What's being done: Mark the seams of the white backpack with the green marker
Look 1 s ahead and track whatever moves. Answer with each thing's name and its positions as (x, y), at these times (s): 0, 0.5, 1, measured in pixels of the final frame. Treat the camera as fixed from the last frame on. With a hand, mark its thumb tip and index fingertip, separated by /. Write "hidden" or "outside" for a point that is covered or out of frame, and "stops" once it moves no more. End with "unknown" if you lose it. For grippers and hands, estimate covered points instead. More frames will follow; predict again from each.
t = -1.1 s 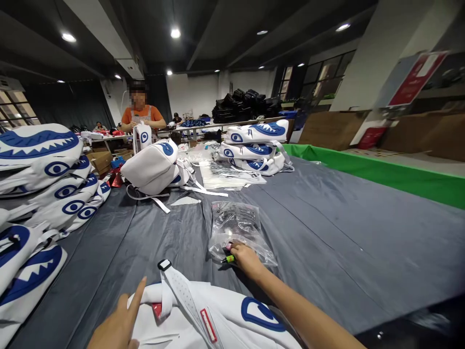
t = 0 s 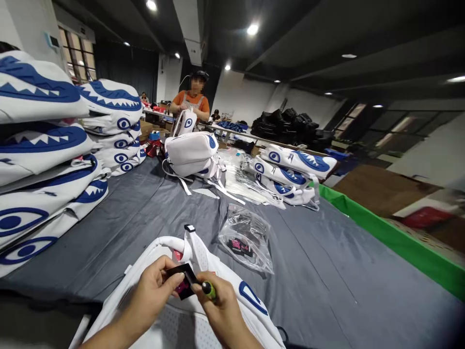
green marker: (208, 289) (204, 271) (170, 290)
white backpack with blue shark print: (182, 305) (174, 324) (174, 315)
black and pink card tag: (182, 280) (184, 263) (165, 281)
left hand: (186, 272)/(176, 279) (150, 284)/(158, 269) (137, 290)/(138, 263)
right hand: (194, 284)/(191, 288) (200, 269)/(190, 263) (175, 284)/(170, 288)

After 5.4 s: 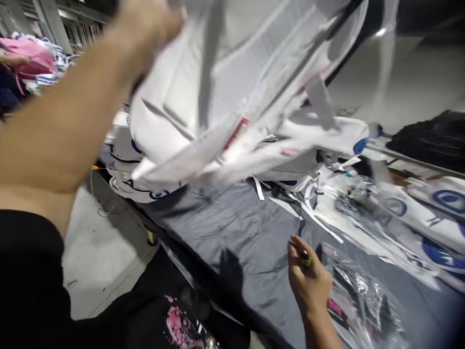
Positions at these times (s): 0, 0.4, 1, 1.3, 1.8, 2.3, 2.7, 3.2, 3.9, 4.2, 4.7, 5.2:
green marker: (305, 259) (376, 345) (268, 261) (253, 270) (254, 274) (271, 267) (267, 266) (275, 263) (267, 259) (269, 254) (267, 262) (263, 256)
white backpack with blue shark print: hidden hidden (222, 243) (217, 243) (222, 240) (222, 232) (222, 229) (224, 225) (225, 219) (225, 219) (223, 223) (217, 228)
right hand: (294, 250)/(296, 241) (342, 313)/(340, 305) (262, 265)/(267, 262) (253, 270)/(260, 265) (255, 274)/(263, 265) (261, 259)/(271, 252) (272, 264)/(262, 255) (261, 251)/(261, 254) (254, 249)/(254, 252) (255, 244)/(253, 249) (254, 250)/(252, 254) (255, 248)/(250, 252)

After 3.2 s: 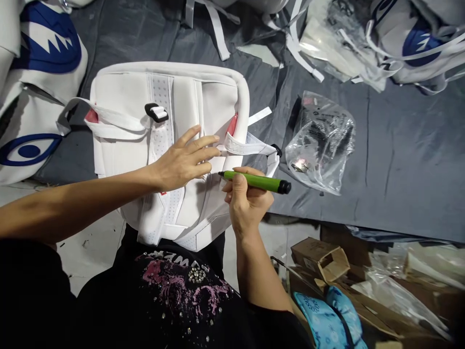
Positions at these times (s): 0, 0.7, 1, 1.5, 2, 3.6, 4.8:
green marker: (255, 181) (242, 175) (245, 168) (243, 177) (236, 169) (289, 257) (302, 223)
white backpack with blue shark print: (169, 153) (169, 142) (168, 141) (168, 150) (164, 161) (178, 222) (209, 234)
left hand: (205, 167)/(202, 171) (201, 163)/(204, 170) (201, 163)/(204, 169) (201, 164)/(203, 168) (206, 164)/(206, 168) (208, 193)/(204, 187) (233, 208)/(226, 205)
right hand: (233, 173)/(232, 172) (222, 170)/(223, 170) (222, 162)/(221, 168) (223, 169)/(222, 172) (223, 167)/(219, 168) (267, 237)/(281, 229) (288, 218)/(275, 204)

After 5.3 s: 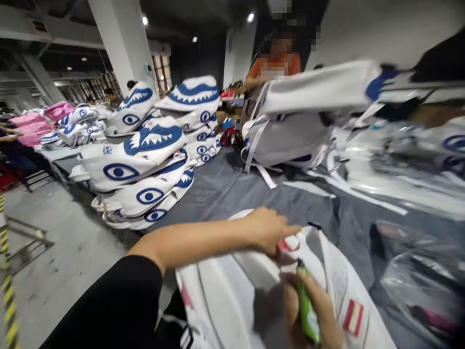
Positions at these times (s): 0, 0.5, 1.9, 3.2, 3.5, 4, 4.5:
green marker: (307, 305) (263, 322) (259, 289) (254, 229) (300, 191) (258, 264) (250, 266)
white backpack with blue shark print: (280, 291) (251, 304) (247, 313) (229, 298) (236, 288) (240, 310) (236, 292)
left hand: (283, 252)/(293, 229) (243, 261)/(240, 240) (236, 257)/(265, 233) (237, 254)/(250, 222) (240, 253)/(248, 221) (236, 248)/(245, 219) (234, 243)/(246, 220)
right hand: (283, 280)/(290, 267) (248, 303)/(247, 286) (247, 281)/(243, 266) (253, 258)/(247, 227) (287, 203)/(292, 188) (254, 264)/(254, 264) (245, 266)/(241, 262)

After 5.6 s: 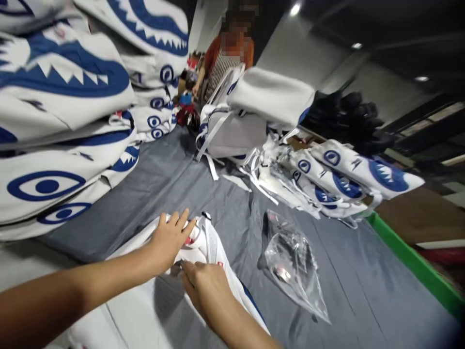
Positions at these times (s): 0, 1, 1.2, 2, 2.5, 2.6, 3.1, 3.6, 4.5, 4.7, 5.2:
green marker: (182, 266) (183, 269) (183, 269) (176, 264) (176, 267) (176, 265) (176, 266) (176, 267) (174, 264) stops
white backpack with blue shark print: (171, 296) (190, 270) (177, 292) (199, 307) (201, 308) (201, 305) (201, 306) (198, 308) (190, 304) stops
left hand: (178, 241)/(194, 218) (170, 235)/(187, 216) (156, 245)/(180, 212) (156, 251)/(186, 211) (153, 249)/(187, 213) (156, 251)/(187, 213) (152, 246)/(189, 213) (154, 242)/(187, 213) stops
right hand: (187, 270)/(184, 271) (183, 280)/(183, 283) (183, 274)/(183, 273) (171, 265)/(168, 256) (171, 267)/(168, 256) (171, 265)/(168, 256) (171, 266)/(167, 257) (168, 263)/(166, 255) (168, 264)/(164, 257) stops

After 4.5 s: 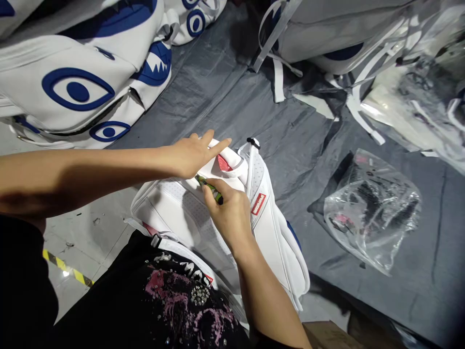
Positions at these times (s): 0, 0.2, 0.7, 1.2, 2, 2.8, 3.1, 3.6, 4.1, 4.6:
green marker: (210, 189) (209, 188) (210, 188) (209, 188) (396, 249) hidden hidden hidden hidden hidden
white backpack with blue shark print: (224, 223) (222, 221) (222, 222) (218, 221) (208, 217) (214, 221) (216, 226) (208, 209) stops
black and pink card tag: hidden hidden hidden hidden (393, 234) (350, 214) (351, 219) (354, 216) (356, 217) (362, 221)
left hand: (192, 170)/(230, 140) (192, 169)/(228, 141) (193, 168)/(229, 141) (192, 167)/(227, 141) (192, 157)/(219, 136) (193, 158)/(218, 135) (192, 159)/(219, 136) (187, 159)/(213, 133) (190, 159)/(212, 133) (193, 156)/(217, 136)
right hand: (204, 187)/(200, 182) (204, 188)/(200, 182) (203, 187)/(198, 182) (202, 187)/(198, 181) (393, 246)/(382, 223) (344, 221)/(357, 212) (343, 227)/(358, 218) (343, 224)/(358, 219) (350, 220)/(353, 216) (381, 220)/(374, 217)

